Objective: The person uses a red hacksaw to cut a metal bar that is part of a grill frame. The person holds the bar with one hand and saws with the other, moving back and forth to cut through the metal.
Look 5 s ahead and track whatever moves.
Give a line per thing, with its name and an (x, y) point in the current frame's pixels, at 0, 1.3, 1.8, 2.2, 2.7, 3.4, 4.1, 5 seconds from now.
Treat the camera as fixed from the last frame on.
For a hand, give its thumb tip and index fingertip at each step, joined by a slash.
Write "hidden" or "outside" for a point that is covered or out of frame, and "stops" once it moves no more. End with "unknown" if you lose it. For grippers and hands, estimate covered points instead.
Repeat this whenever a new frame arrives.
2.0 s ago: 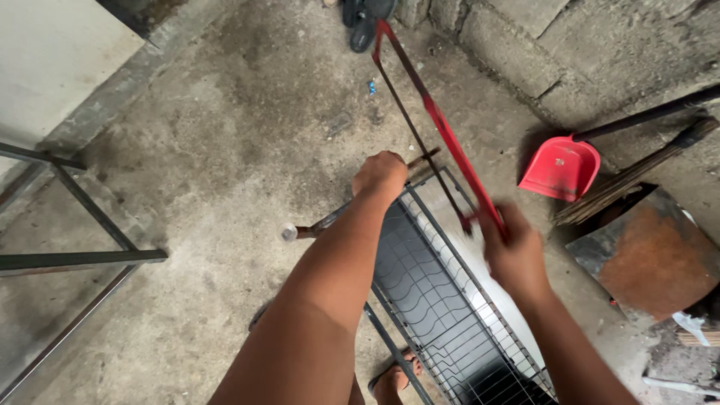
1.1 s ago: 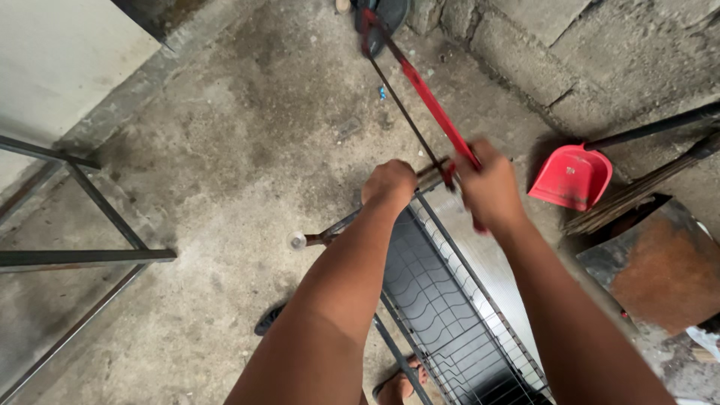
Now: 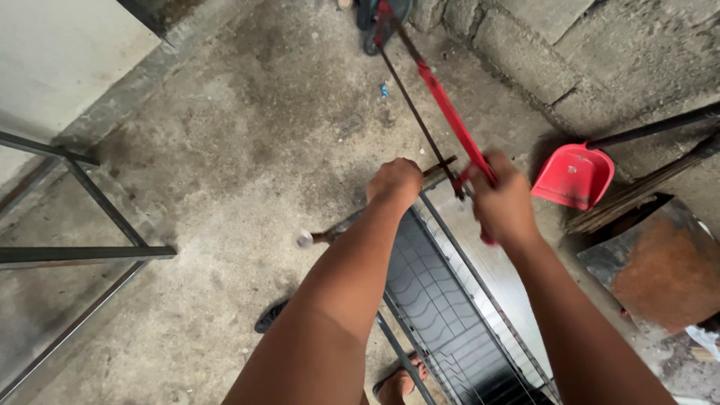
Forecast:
red hacksaw: (447, 109) (430, 99) (474, 162) (479, 123) (427, 97) (455, 131) (442, 91) (441, 104)
right hand: (475, 175)/(472, 179) (461, 145)/(462, 146) (503, 248)/(499, 244) (514, 208)/(511, 207) (461, 149)/(461, 150) (484, 209)/(483, 209) (475, 148)/(473, 153) (454, 155)/(464, 175)

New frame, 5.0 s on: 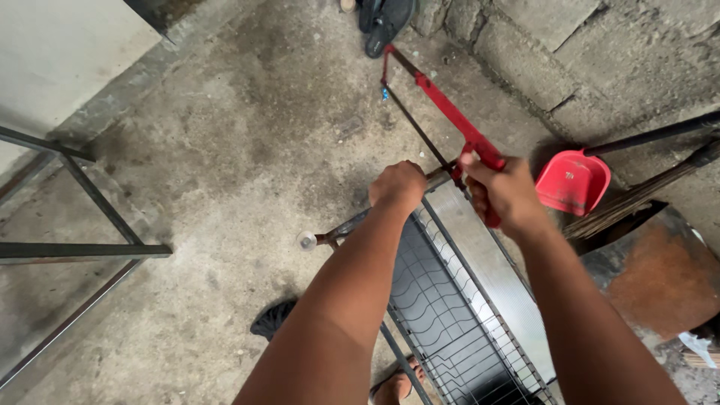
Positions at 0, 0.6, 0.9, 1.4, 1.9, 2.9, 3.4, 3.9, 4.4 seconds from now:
red hacksaw: (448, 109) (451, 109) (464, 111) (457, 97) (439, 104) (444, 102) (502, 211) (477, 108) (440, 101)
right hand: (459, 161)/(469, 181) (466, 173)/(468, 199) (472, 182)/(469, 194) (478, 155)/(480, 176) (463, 156)/(468, 176) (462, 150)/(467, 174) (534, 331)/(533, 341) (492, 174)/(496, 198) (461, 150)/(466, 172)

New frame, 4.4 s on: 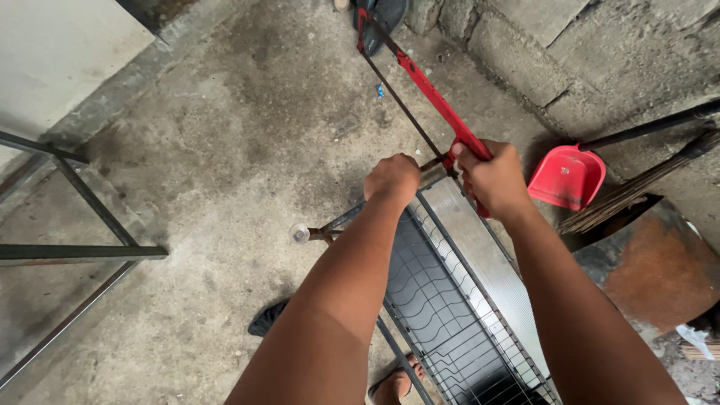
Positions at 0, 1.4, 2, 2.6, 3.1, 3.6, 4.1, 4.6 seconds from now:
red hacksaw: (434, 97) (517, 176) (476, 106) (447, 94) (436, 92) (457, 117) (512, 180) (491, 129)
right hand: (456, 146)/(461, 167) (562, 259)/(563, 281) (486, 170)/(489, 192) (464, 141)/(469, 160) (454, 133)/(461, 152) (475, 193)/(474, 214) (567, 278)/(566, 298) (513, 215)/(518, 242)

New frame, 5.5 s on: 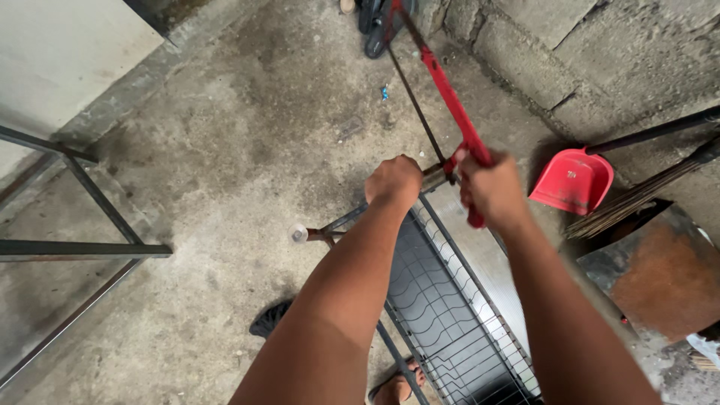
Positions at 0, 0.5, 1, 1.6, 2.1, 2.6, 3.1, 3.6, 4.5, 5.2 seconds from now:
red hacksaw: (451, 101) (504, 184) (512, 98) (434, 101) (464, 148) (536, 199) (479, 109) (447, 107) (475, 105) (434, 106)
right hand: (459, 149)/(461, 166) (520, 263)/(519, 282) (518, 157)/(520, 178) (453, 141)/(460, 162) (480, 227)/(476, 243) (580, 261)/(579, 283) (487, 169)/(487, 189) (458, 160)/(458, 183) (484, 167)/(488, 191) (449, 152)/(456, 175)

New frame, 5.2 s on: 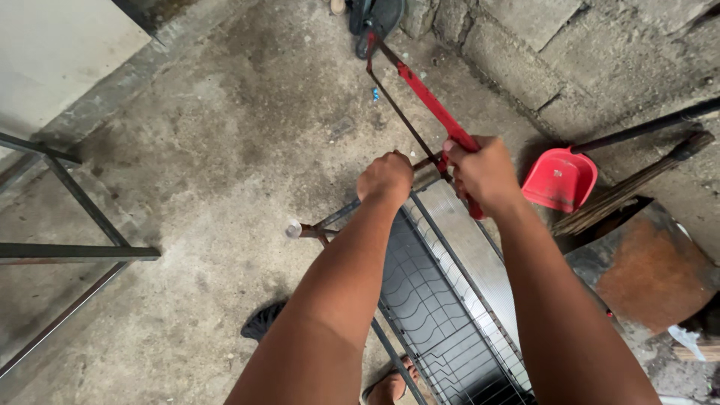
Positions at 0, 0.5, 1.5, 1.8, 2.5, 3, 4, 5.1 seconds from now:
red hacksaw: (429, 100) (492, 193) (435, 93) (431, 94) (450, 85) (436, 99) (495, 162) (441, 102)
right hand: (444, 145)/(451, 168) (510, 280)/(507, 294) (451, 140)/(456, 161) (448, 138)/(455, 157) (463, 139)/(465, 155) (449, 153)/(453, 175) (528, 236)/(527, 257) (452, 156)/(451, 177)

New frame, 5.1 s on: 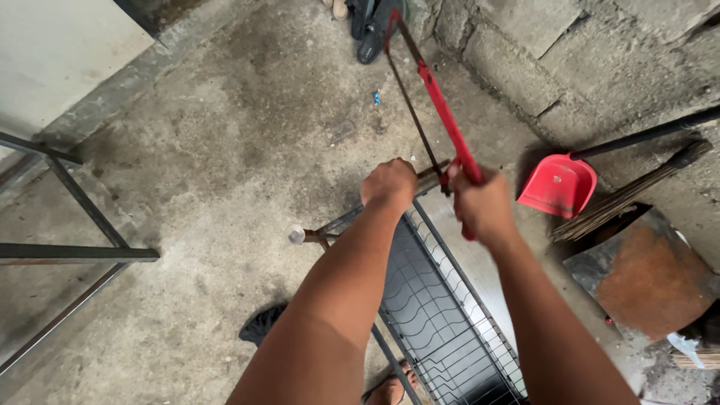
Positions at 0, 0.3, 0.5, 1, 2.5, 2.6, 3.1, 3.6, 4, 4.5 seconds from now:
red hacksaw: (443, 110) (470, 175) (496, 175) (511, 185) (469, 158) (474, 183) (470, 131) (434, 98) (438, 102) (453, 127)
right hand: (454, 164)/(453, 185) (485, 248)/(481, 266) (510, 245)/(508, 264) (557, 239)/(553, 259) (477, 235)/(466, 242) (490, 259)/(482, 273) (479, 203)/(483, 224) (448, 135)/(455, 153) (452, 137)/(459, 153) (461, 191)/(462, 210)

